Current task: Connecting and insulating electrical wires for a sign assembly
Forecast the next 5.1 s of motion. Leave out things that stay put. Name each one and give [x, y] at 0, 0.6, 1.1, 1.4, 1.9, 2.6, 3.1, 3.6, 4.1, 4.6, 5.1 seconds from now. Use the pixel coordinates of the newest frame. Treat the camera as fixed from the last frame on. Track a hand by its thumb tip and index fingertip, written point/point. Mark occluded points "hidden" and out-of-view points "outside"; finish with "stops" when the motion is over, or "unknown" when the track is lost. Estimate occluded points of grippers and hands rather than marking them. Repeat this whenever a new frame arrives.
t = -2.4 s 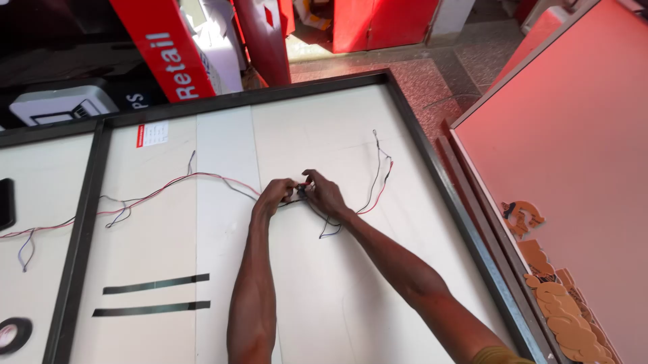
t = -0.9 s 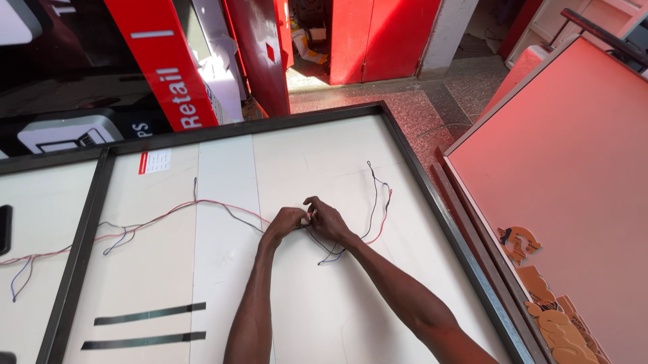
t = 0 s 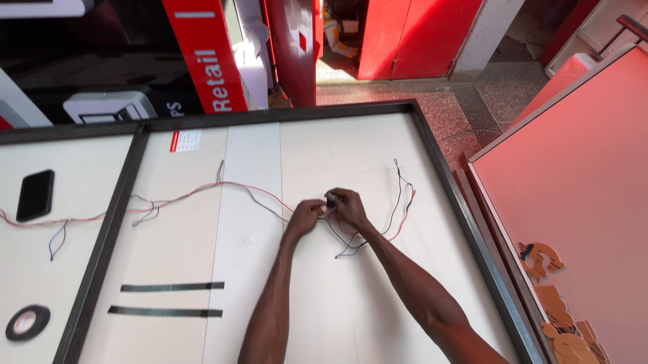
black tape strip: [331, 201] [325, 193] [326, 211] [322, 213] [326, 208] [324, 205] [323, 210] [321, 204] [318, 208] [321, 211] [321, 203]
left hand: [327, 208]/[331, 205] [331, 212]/[330, 208] [328, 211]/[331, 216] [320, 207]/[325, 211] [325, 213]/[322, 225] [320, 213]/[322, 211] [318, 210]/[321, 203] [314, 203]/[316, 201] [316, 197]/[313, 198] [316, 207]/[320, 196] [314, 204]/[314, 209]
right hand: [332, 197]/[324, 196] [326, 197]/[327, 204] [329, 213]/[325, 202] [329, 214]/[322, 204] [326, 201]/[321, 202] [332, 206]/[329, 192] [323, 207]/[319, 203] [325, 209]/[323, 207] [321, 211]/[319, 208] stops

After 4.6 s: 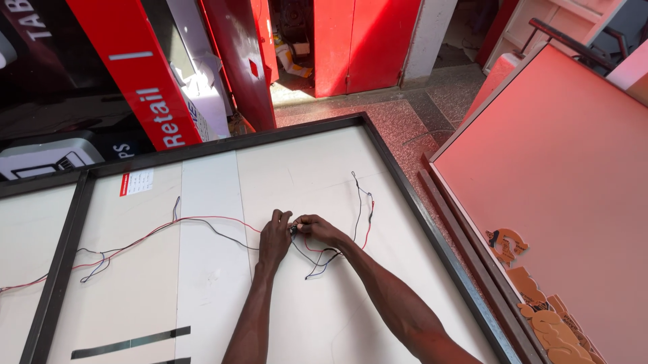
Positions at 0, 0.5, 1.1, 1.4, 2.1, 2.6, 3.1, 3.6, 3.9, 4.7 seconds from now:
left hand: [288, 226]/[291, 215] [286, 223]/[287, 229] [283, 227]/[275, 213] [284, 229]/[290, 217] [286, 223]/[287, 226] [282, 235]/[280, 213] [290, 223]/[293, 224] stops

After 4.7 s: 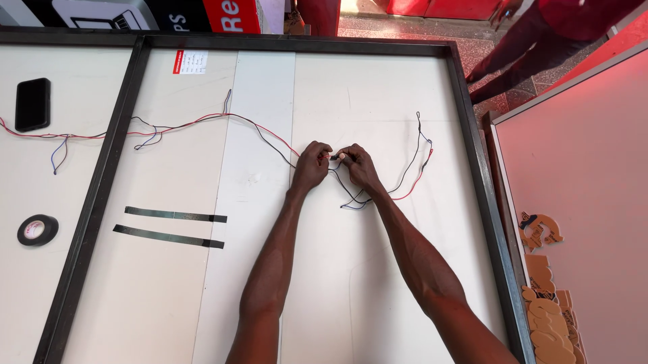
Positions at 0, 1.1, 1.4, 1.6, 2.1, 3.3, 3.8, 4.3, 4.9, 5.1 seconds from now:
red, black and blue wire harness: [277, 136] [282, 138] [285, 136] [285, 137] [284, 140] [272, 139] [271, 137] [276, 151] stops
black tape strip: [334, 158] [337, 158] [341, 157] [337, 161] [337, 161] [326, 162] [324, 165] [322, 166] stops
left hand: [326, 159]/[332, 149] [334, 155]/[336, 157] [342, 162]/[339, 162] [332, 166]/[336, 163] [332, 160]/[336, 159] [328, 164]/[326, 164] [323, 160]/[322, 162] [282, 219]/[284, 211] [204, 241]/[211, 237] [208, 239]/[211, 238]
right hand: [339, 152]/[335, 154] [338, 156]/[336, 155] [340, 155]/[337, 153] [340, 154]/[336, 154] [336, 155]/[333, 156] [330, 159]/[326, 154] [332, 161]/[327, 162] [331, 166]/[324, 157] [236, 257]/[230, 255] [238, 257]/[235, 257]

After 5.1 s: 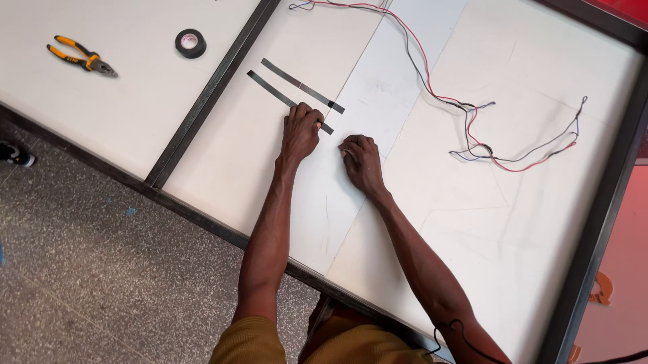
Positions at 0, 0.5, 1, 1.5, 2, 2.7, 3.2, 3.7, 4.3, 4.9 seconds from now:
left hand: [318, 123]/[321, 123] [331, 135]/[331, 122] [341, 238]/[345, 220] [341, 226]/[345, 224] [267, 255]/[284, 250] [281, 253]/[288, 246] [300, 259]/[288, 243] [303, 244]/[297, 236] [282, 165]/[291, 158] [326, 128]/[327, 128]
right hand: [343, 151]/[339, 149] [338, 173]/[336, 155] [344, 220]/[346, 194] [337, 238]/[337, 227] [277, 254]/[278, 246] [283, 276]/[284, 258] [333, 305]/[332, 290] [302, 290]/[301, 280] [285, 187]/[284, 181] [344, 129]/[346, 115]

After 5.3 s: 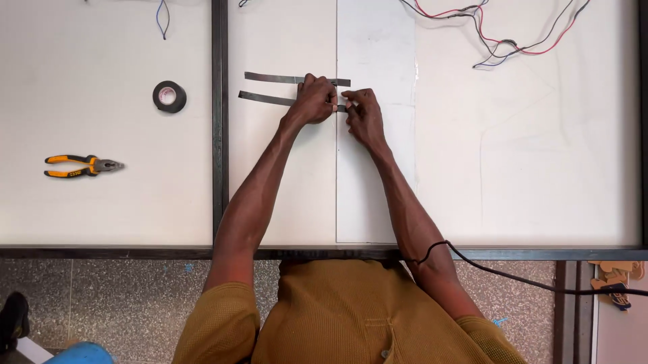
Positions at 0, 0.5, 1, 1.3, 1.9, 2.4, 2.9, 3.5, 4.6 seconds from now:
black tape strip: [340, 108] [334, 106] [325, 108] [314, 98] [304, 95] [307, 111] [307, 117] [345, 121] [374, 115]
left hand: [337, 110]/[333, 107] [337, 110]/[334, 108] [328, 108]/[325, 107] [323, 105]/[321, 100] [315, 96]/[316, 90] [313, 105]/[316, 101] [316, 110]/[318, 107] [343, 131]/[345, 131] [345, 85]/[346, 88]
right hand: [348, 102]/[341, 95] [341, 109]/[343, 107] [332, 107]/[330, 105] [319, 102]/[315, 91] [327, 96]/[320, 75] [331, 111]/[328, 93] [329, 111]/[329, 111] [371, 87]/[372, 83] [374, 91]/[368, 86]

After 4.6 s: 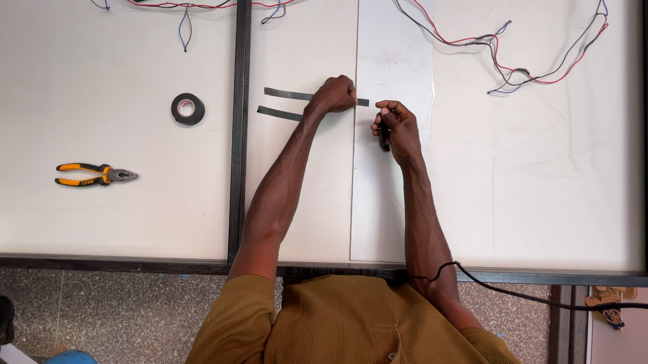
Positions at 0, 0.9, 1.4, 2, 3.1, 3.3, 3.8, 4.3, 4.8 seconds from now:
black tape strip: [384, 135] [375, 137] [374, 138] [372, 139] [355, 134] [364, 127] [328, 151] [324, 175] [331, 175]
black tape strip: [356, 101] [358, 103] [367, 107] [309, 110] [255, 193] [236, 202] [185, 174] [181, 184] [210, 213]
left hand: [352, 101]/[353, 105] [358, 104]/[356, 102] [358, 105]/[359, 103] [328, 91]/[324, 90] [295, 139]/[290, 130] [286, 145]/[281, 136] [288, 143]/[287, 132] [297, 157]/[299, 145] [295, 163]/[295, 139]
right hand: [381, 109]/[375, 105] [372, 114]/[366, 110] [371, 115]/[366, 111] [369, 116]/[364, 112] [351, 122]/[345, 118] [362, 112]/[355, 107] [328, 133]/[323, 126] [322, 158]/[321, 150] [326, 155]/[324, 146]

